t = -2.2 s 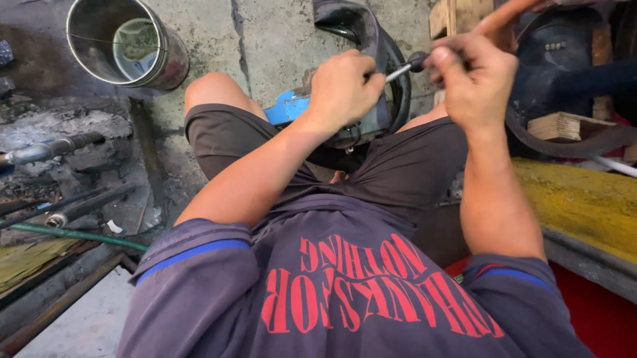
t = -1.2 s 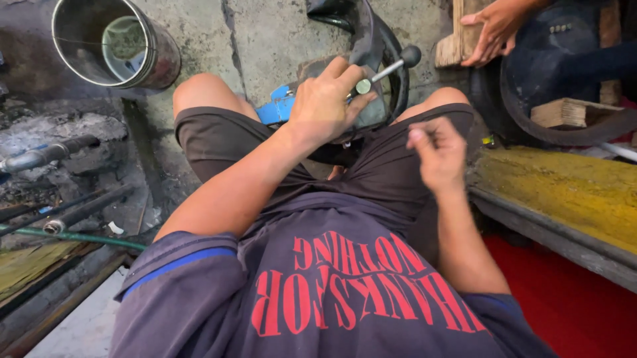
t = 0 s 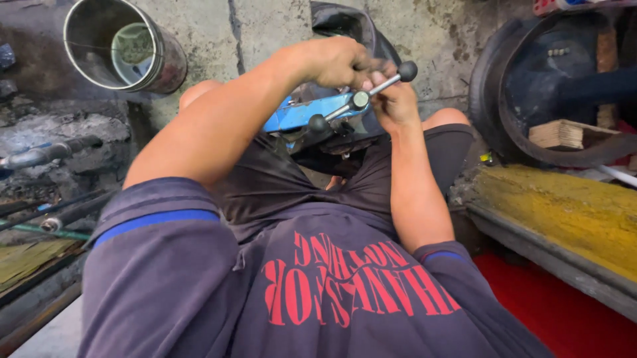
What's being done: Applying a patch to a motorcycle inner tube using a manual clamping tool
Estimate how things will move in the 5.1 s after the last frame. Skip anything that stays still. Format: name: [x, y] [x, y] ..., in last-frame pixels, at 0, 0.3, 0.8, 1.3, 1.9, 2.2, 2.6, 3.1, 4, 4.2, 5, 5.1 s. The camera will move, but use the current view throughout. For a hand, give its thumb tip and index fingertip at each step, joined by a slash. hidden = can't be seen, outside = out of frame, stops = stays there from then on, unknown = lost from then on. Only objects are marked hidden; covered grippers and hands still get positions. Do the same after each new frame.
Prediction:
blue clamp press with ball-ended T-handle: [340, 115] [340, 115] [340, 115] [357, 110] [347, 119] [347, 119] [347, 119] [347, 119] [347, 119] [352, 114] [345, 118] [345, 118]
thin black rubber strip: hidden hidden hidden [381, 139] [370, 116] hidden hidden hidden [380, 128] [377, 131] hidden hidden
left hand: [367, 87]/[351, 83] [365, 78]/[338, 70] [396, 124]/[387, 119] [361, 124]/[354, 89] [369, 92]/[384, 105] [378, 96]/[384, 104] [361, 86]/[356, 83] [386, 107]/[374, 91] [370, 139]/[359, 128] [357, 117]/[359, 95] [373, 80]/[363, 94] [378, 79]/[364, 91]
right hand: [373, 78]/[370, 67] [435, 76]/[431, 73] [404, 92]/[394, 120] [382, 154]/[371, 166] [369, 117]/[377, 132] [382, 95]/[381, 104] [378, 77]/[381, 88] [399, 106]/[382, 123] [382, 143]/[376, 151] [376, 154]/[370, 157] [378, 97]/[385, 104] [374, 84]/[382, 91]

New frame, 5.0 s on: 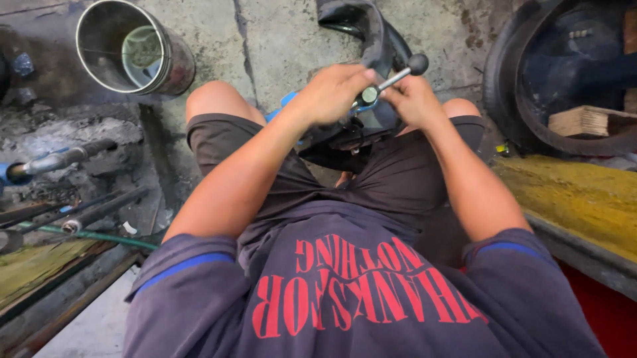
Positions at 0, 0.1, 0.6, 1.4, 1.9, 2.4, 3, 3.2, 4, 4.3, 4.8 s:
thin black rubber strip: hidden hidden hidden hidden [372, 92] [396, 132] hidden hidden hidden [380, 85] [380, 86]
left hand: [371, 74]/[361, 89] [376, 73]/[362, 85] [369, 70]/[351, 83] [373, 86]/[361, 94] [379, 105]/[365, 84] [375, 108]/[361, 86] [371, 89]/[366, 90] [367, 79]/[363, 84] [382, 83]/[369, 89] stops
right hand: [380, 90]/[387, 98] [375, 78]/[383, 85] [353, 56]/[356, 63] [378, 84]/[395, 104] [382, 84]/[379, 99] [402, 141]/[399, 161] [373, 80]/[378, 90] [352, 55]/[357, 67] [410, 55]/[417, 78] [386, 87]/[390, 98] [399, 76]/[392, 89]

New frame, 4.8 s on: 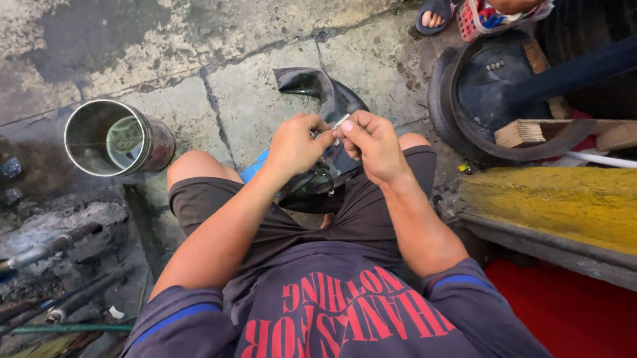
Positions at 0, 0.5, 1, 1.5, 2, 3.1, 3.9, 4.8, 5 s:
thin black rubber strip: [331, 132] [336, 130] [334, 137] [335, 145] [328, 134] [330, 133] [329, 128] stops
right hand: [343, 122]/[341, 133] [349, 119]/[344, 129] [349, 126]/[344, 137] [339, 156]/[338, 168] [331, 138]/[334, 145] [327, 120]/[323, 115] [333, 126]/[331, 122] stops

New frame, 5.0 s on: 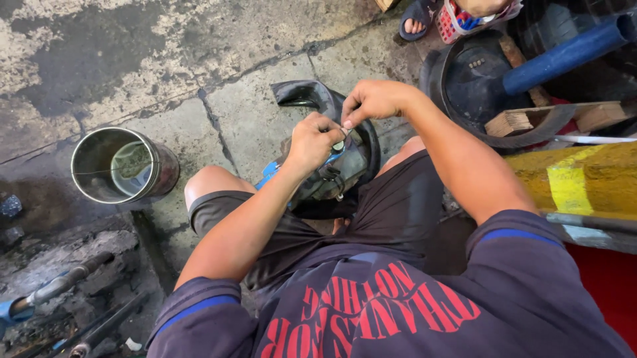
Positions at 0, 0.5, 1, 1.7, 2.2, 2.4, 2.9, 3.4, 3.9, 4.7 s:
thin black rubber strip: [345, 131] [344, 133] [343, 133] [345, 137] [345, 137] [347, 138] [349, 137] [342, 144] [335, 141] hidden
left hand: [342, 136]/[340, 132] [342, 133]/[341, 130] [343, 134]/[340, 134] [348, 137]/[337, 137] [346, 135]/[334, 137] [351, 139]/[333, 135] [346, 132]/[328, 132] [341, 129]/[330, 135] [331, 126]/[324, 137] [350, 139]/[345, 132]
right hand: [345, 126]/[345, 126] [342, 119]/[349, 120] [348, 133]/[351, 138] [346, 140]/[344, 142] [344, 134]/[344, 133] [344, 135]/[343, 137] [348, 133]/[343, 136] [341, 152]/[346, 146] [337, 150]/[347, 137] [351, 186]/[356, 164]

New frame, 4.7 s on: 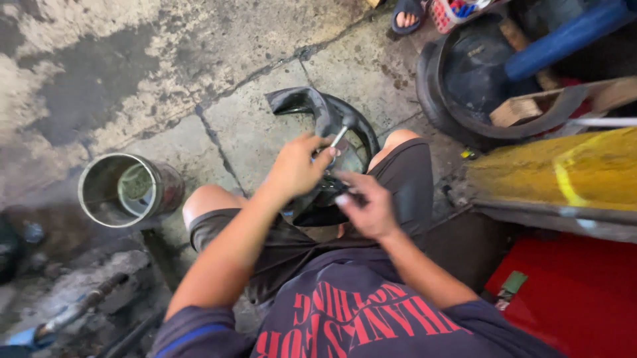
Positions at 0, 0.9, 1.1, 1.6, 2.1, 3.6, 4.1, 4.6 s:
long black rubber strip: hidden [401, 190] [401, 187] [410, 193] [435, 211] [416, 213] [380, 162] [356, 127]
left hand: [334, 151]/[330, 144] [337, 162]/[324, 142] [320, 164]/[306, 144] [299, 166]/[294, 158] [440, 222]/[444, 199] [391, 244]/[390, 244] [300, 231]/[296, 229] [302, 199]/[292, 174]
right hand: [340, 197]/[344, 175] [409, 231]/[409, 232] [409, 204]/[411, 208] [427, 168]/[429, 172] [449, 217]/[441, 209] [432, 231]/[425, 212] unknown

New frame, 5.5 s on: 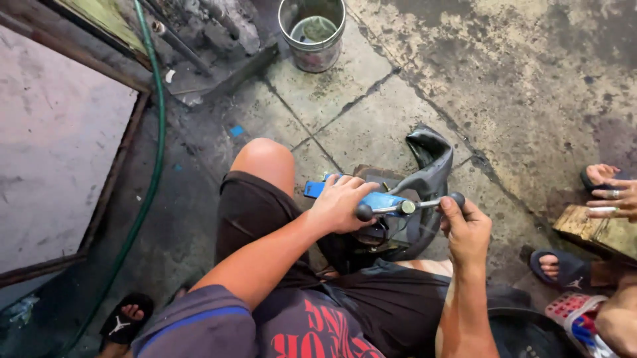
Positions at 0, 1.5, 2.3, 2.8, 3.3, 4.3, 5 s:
long black rubber strip: hidden hidden [481, 326] [486, 317] [386, 212] [367, 228] [385, 220]
left hand: [373, 223]/[376, 187] [390, 203]/[397, 194] [437, 310]/[440, 314] [342, 153]/[317, 165] [345, 173]/[344, 182] [366, 226]/[353, 226] [354, 171]/[355, 170]
right hand: [444, 196]/[441, 207] [422, 191]/[432, 189] outside outside outside [354, 233]/[365, 223] [378, 227]/[382, 226]

